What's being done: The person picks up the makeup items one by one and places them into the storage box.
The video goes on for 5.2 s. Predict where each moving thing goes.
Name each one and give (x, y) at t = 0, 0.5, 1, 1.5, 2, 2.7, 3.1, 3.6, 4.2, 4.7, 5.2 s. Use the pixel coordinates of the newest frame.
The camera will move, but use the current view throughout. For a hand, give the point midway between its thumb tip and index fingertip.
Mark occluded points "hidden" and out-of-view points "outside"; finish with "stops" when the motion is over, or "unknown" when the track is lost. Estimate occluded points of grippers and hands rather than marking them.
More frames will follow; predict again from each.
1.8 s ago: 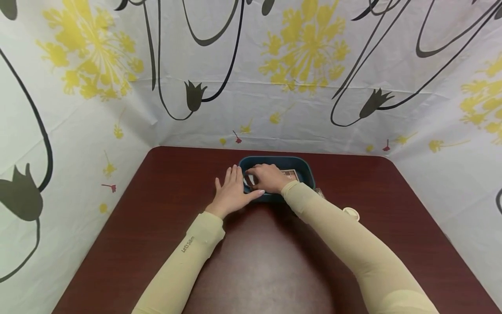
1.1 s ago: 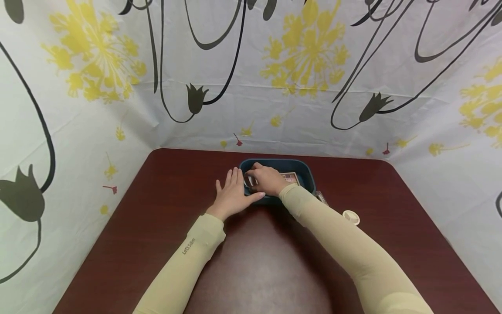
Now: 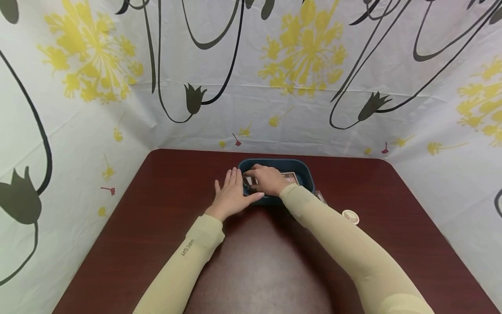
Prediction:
right hand: (250, 180) (258, 176) (260, 179) (263, 184) (274, 187) (298, 199) (312, 207) (339, 221) (353, 228) (354, 225) (353, 222)

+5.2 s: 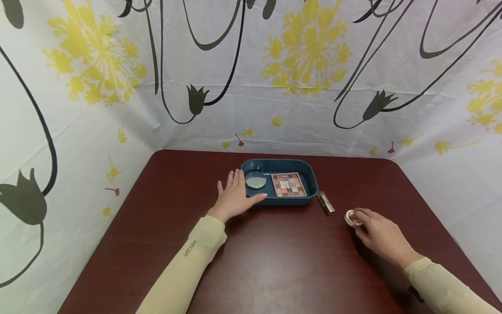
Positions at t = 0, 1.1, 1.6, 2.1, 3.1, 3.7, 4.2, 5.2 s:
small round white makeup jar: (353, 218) (353, 219) (355, 214) (353, 203) (324, 189) (308, 180) (295, 176) (272, 184)
right hand: (358, 224) (356, 220) (358, 215) (357, 204) (329, 193) (311, 184) (297, 179) (272, 182)

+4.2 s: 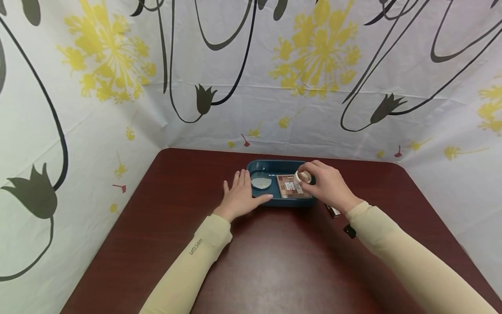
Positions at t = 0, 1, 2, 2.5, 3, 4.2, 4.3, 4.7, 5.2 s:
small round white makeup jar: (303, 177) (279, 185) (275, 188) stops
right hand: (304, 180) (278, 183) (273, 187) (270, 187) (269, 186) (273, 186) (274, 185) (278, 183) (285, 185)

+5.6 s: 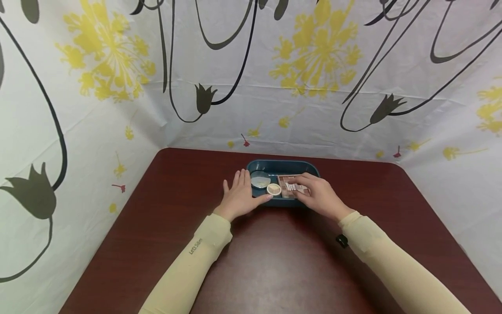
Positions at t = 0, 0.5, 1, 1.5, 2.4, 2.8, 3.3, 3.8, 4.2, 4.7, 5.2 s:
shiny rectangular lip gloss tube: hidden hidden (332, 206) (332, 206) (328, 201) (328, 201) (330, 199) (335, 193) (337, 186) (326, 179) (302, 176)
right hand: (295, 188) (312, 183) (330, 180) (335, 191) (331, 201) (332, 202) (333, 200) (338, 192) (338, 181) (327, 174) (302, 176)

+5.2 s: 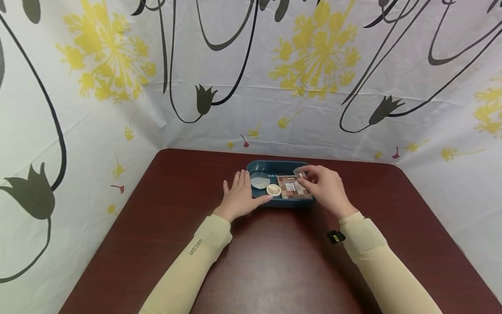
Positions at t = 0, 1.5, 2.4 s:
shiny rectangular lip gloss tube: (302, 176) (258, 187) (256, 188)
right hand: (303, 176) (260, 188) (258, 189)

